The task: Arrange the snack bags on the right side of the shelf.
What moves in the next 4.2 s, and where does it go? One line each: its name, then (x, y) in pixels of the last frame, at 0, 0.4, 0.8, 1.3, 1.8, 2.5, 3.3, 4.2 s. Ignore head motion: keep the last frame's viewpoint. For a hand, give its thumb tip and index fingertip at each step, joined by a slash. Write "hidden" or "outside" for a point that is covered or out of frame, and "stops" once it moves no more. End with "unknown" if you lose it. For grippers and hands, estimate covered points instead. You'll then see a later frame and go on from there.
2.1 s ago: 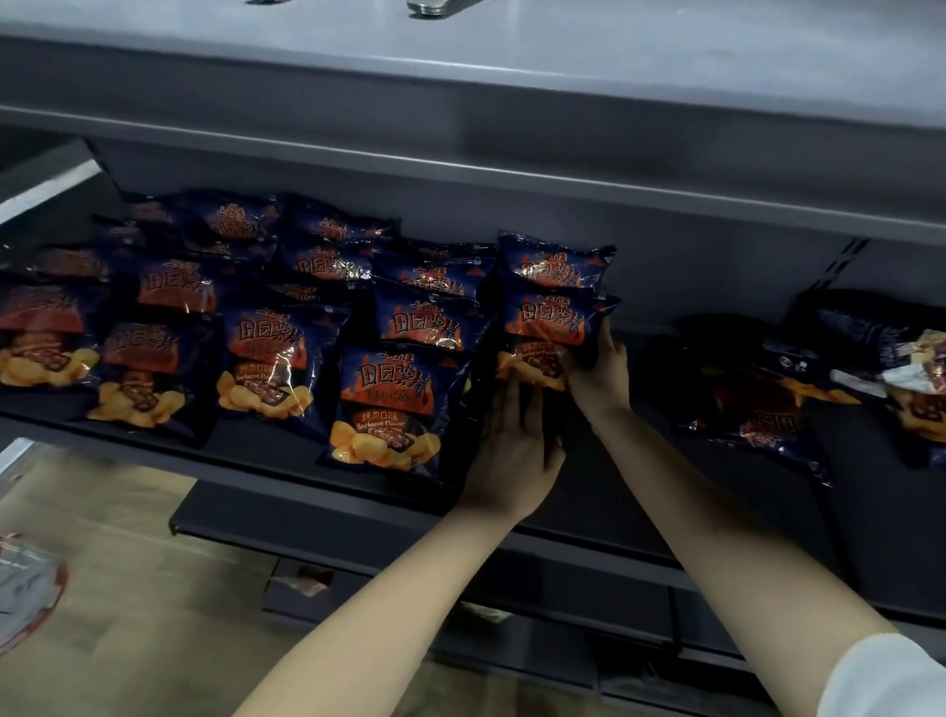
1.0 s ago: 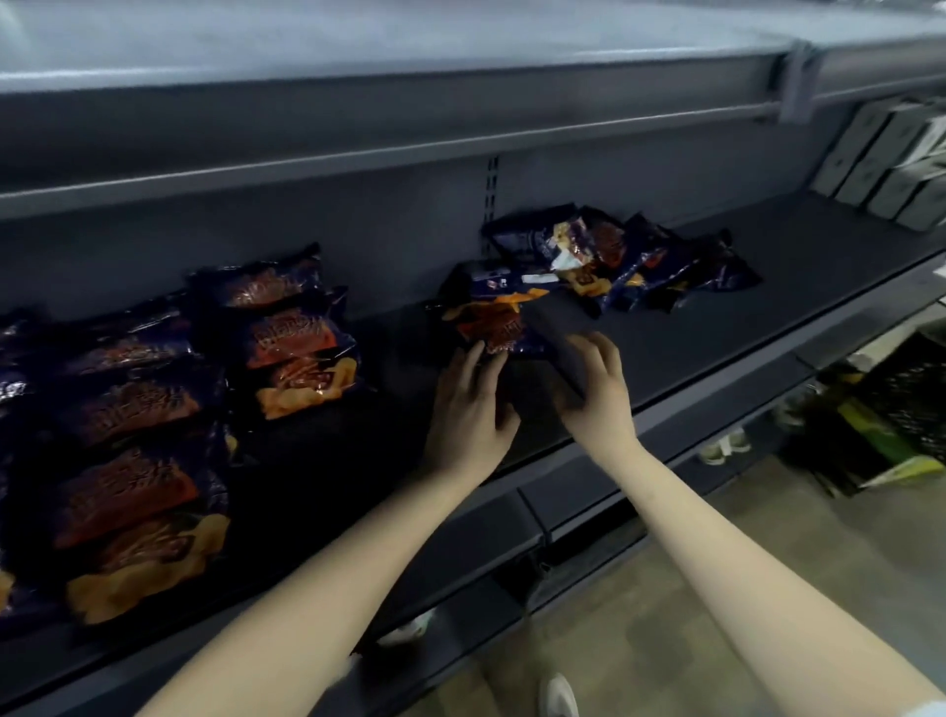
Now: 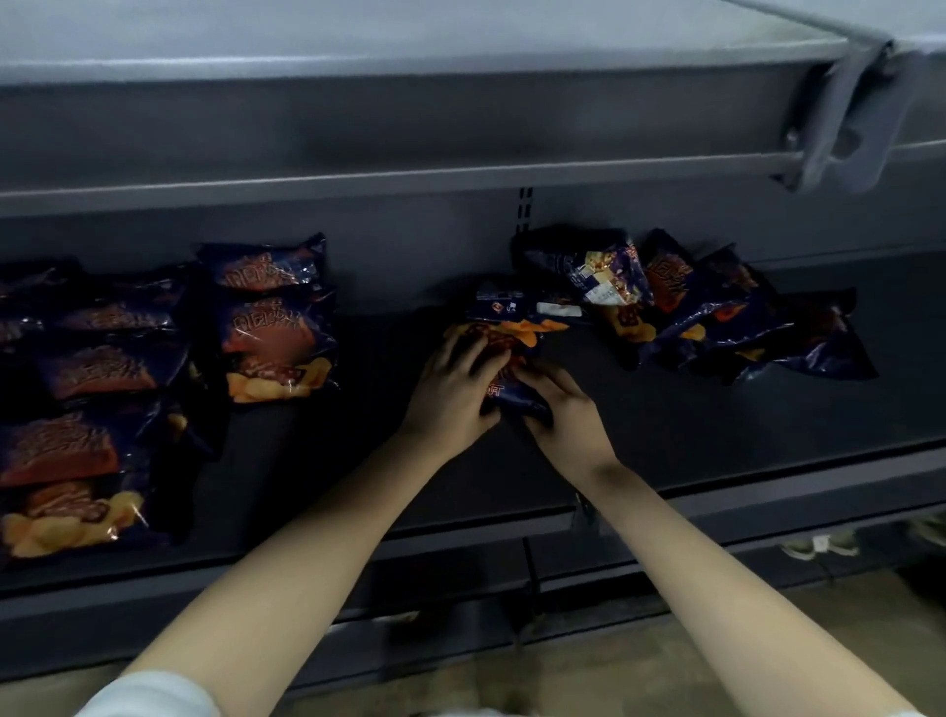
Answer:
dark blue chip bag: (510, 367) (490, 378) (378, 406) (328, 440) (269, 444) (283, 445) (260, 587) (283, 412)
left hand: (494, 405)/(502, 346) (480, 409)/(463, 342) (330, 413)/(240, 349) (298, 483)/(290, 440) (232, 457)/(228, 430) (212, 452)/(210, 427) (256, 563)/(262, 519) (271, 441)/(222, 375)
right hand: (529, 412)/(517, 363) (502, 393)/(495, 370) (402, 341)/(400, 350) (366, 362)/(388, 364) (395, 405)/(354, 341) (305, 444)/(315, 399) (269, 537)/(274, 497) (294, 440)/(319, 403)

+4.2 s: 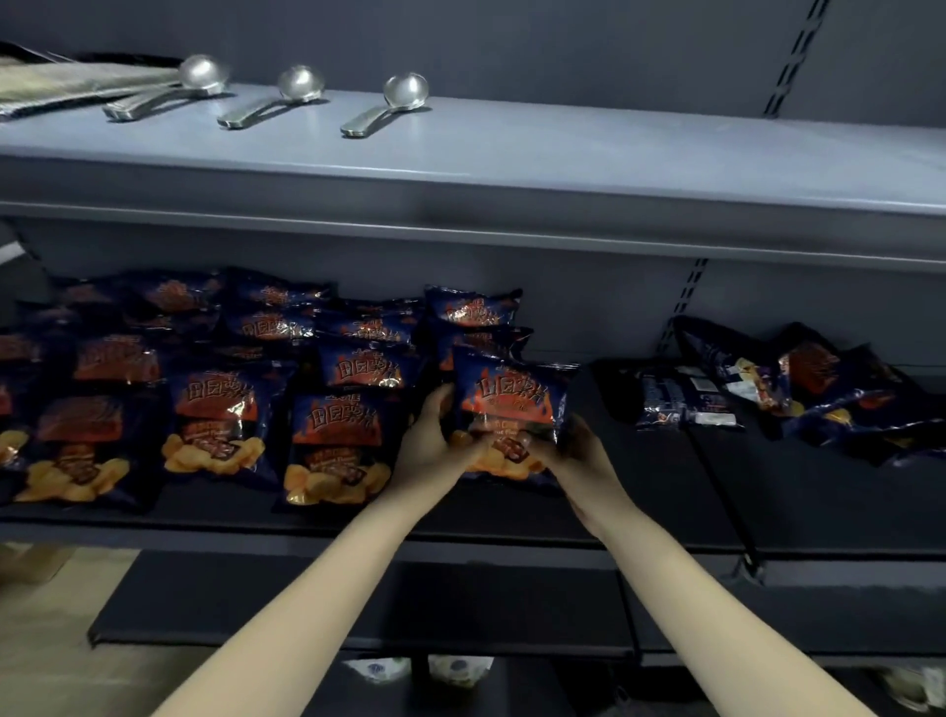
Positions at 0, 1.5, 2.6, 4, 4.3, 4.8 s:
dark blue chip bag: (507, 414) (472, 403) (476, 379) stops
dark blue chip bag: (681, 399) (681, 399) (665, 398) (588, 450) (528, 499) (485, 443)
left hand: (499, 435)/(460, 378) (481, 476)/(452, 407) (662, 415)/(636, 386) (567, 460)/(574, 428) (504, 479)/(491, 425) (455, 521)/(461, 442)
right hand: (516, 438)/(528, 413) (507, 430)/(524, 399) (691, 439)/(694, 388) (668, 399)/(675, 368) (562, 507)/(547, 429) (488, 453)/(514, 406)

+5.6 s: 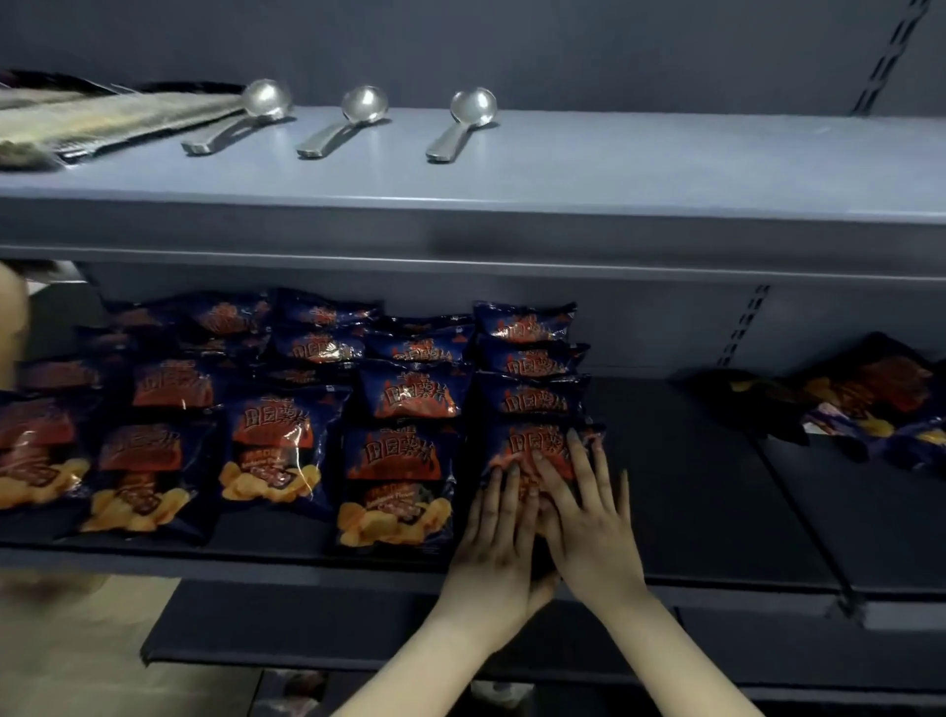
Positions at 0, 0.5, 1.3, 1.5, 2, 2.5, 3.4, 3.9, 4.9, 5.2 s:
dark blue chip bag: (538, 467) (538, 474) (527, 487) stops
dark blue chip bag: (783, 411) (783, 411) (783, 411) (783, 411) (772, 406) (766, 411) (777, 529) (853, 474) (830, 506) (809, 501)
left hand: (556, 585)/(518, 504) (565, 566)/(534, 482) (689, 585)/(667, 495) (745, 536)/(726, 454) (792, 507)/(764, 437) (789, 534)/(751, 470) (775, 496)/(743, 465) (858, 514)/(809, 478) (817, 537)/(791, 503) (787, 525)/(775, 492)
right hand: (544, 505)/(541, 448) (548, 510)/(543, 457) (696, 499)/(714, 431) (750, 482)/(761, 407) (773, 448)/(774, 382) (785, 445)/(762, 402) outside/(942, 492) outside/(888, 502) outside/(886, 507) (884, 534)/(844, 502)

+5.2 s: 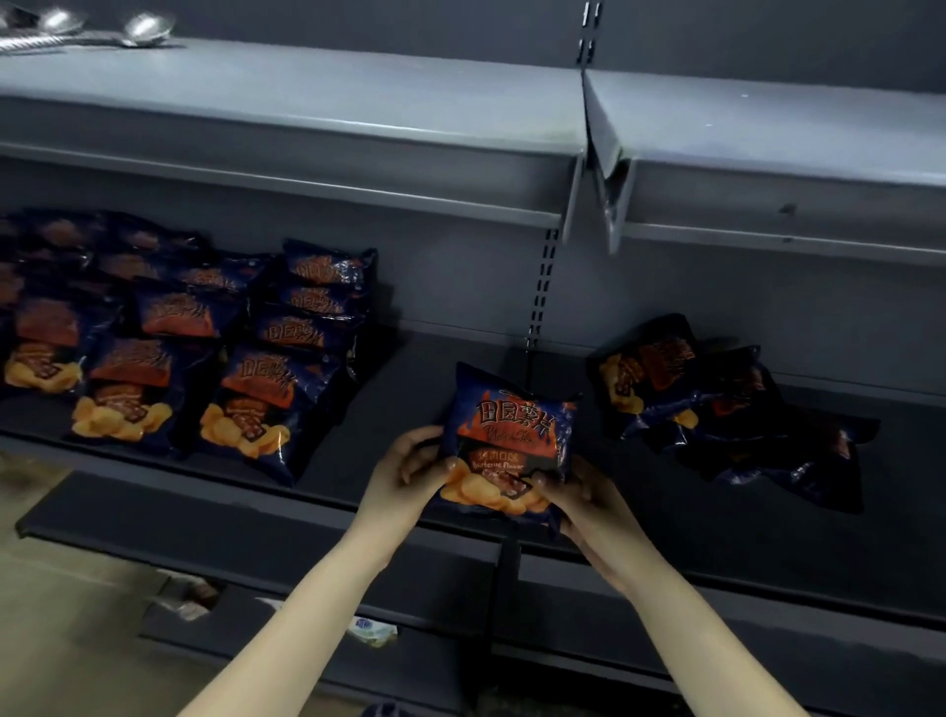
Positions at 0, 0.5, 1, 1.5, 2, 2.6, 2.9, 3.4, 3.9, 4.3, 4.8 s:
dark blue chip bag: (506, 448) (455, 370) (412, 313) (407, 307) stops
dark blue chip bag: (813, 458) (813, 458) (813, 458) (813, 458) (813, 458) (813, 458) (791, 440) (895, 450) (620, 412) (434, 353) (401, 388)
left hand: (454, 461)/(447, 428) (405, 464)/(419, 430) (416, 447)/(426, 432) (403, 458)/(418, 437) (566, 463)/(584, 438) (761, 500)/(777, 447) (755, 529)/(779, 474) (838, 508)/(813, 422) (593, 402)/(602, 357) (417, 369)/(419, 338) (368, 421)/(335, 348)
right hand: (530, 478)/(529, 451) (478, 390)/(481, 374) (443, 330)/(447, 329) (481, 372)/(496, 342) (691, 447)/(699, 413) (818, 460)/(881, 436) (797, 481)/(842, 446) (906, 501)/outside (668, 435)/(693, 377) (449, 386)/(482, 340) (387, 424)/(412, 390)

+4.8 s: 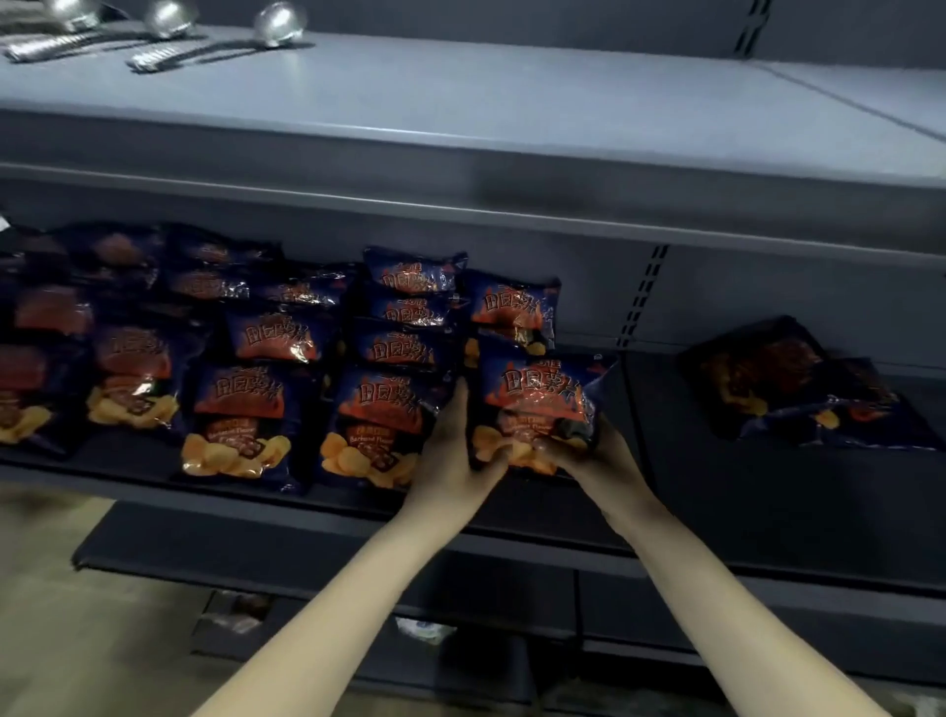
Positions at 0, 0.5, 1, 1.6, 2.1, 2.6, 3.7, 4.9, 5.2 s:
dark blue chip bag: (535, 407) (517, 371) (516, 366) (501, 367) (506, 342) stops
dark blue chip bag: (868, 408) (868, 408) (868, 408) (868, 408) (868, 408) (868, 408) outside (540, 427) (526, 417)
left hand: (514, 445)/(468, 369) (529, 485)/(517, 431) (524, 488)/(518, 438) (520, 497)/(509, 462) (559, 474)/(560, 422) (816, 501)/(814, 451) (908, 450)/(877, 404) (530, 459)/(476, 396) (533, 476)/(488, 406)
right hand: (528, 446)/(545, 407) (518, 398)/(570, 344) (530, 410)/(577, 350) (517, 410)/(552, 339) (614, 428)/(644, 368) (873, 472)/(931, 420) outside (563, 487)/(558, 437) (531, 456)/(561, 397)

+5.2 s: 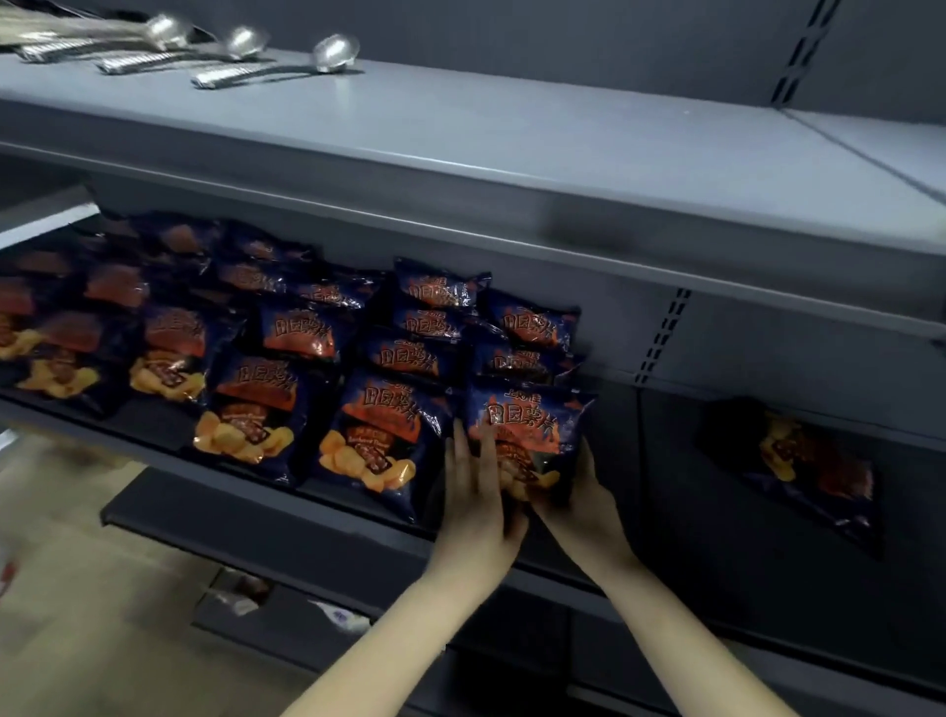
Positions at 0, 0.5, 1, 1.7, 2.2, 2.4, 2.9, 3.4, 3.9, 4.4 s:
dark blue chip bag: (522, 439) (505, 423) (505, 416) stops
dark blue chip bag: (813, 467) (813, 467) (813, 467) (813, 467) (813, 467) (813, 467) (813, 467) (813, 467) (804, 466) (891, 463)
left hand: (520, 499)/(481, 422) (523, 481)/(475, 406) (528, 479)/(474, 403) (411, 499)/(403, 424) (385, 488)/(359, 423) (384, 489)/(367, 424) (457, 475)/(433, 394) (743, 530)/(746, 445) (846, 538)/(864, 461) (934, 511)/(893, 445)
right hand: (522, 479)/(562, 425) (517, 463)/(574, 408) (521, 463)/(564, 410) (398, 487)/(404, 416) (372, 474)/(370, 415) (369, 468)/(369, 413) (444, 462)/(458, 389) (739, 512)/(774, 450) (914, 593)/outside (910, 584)/outside

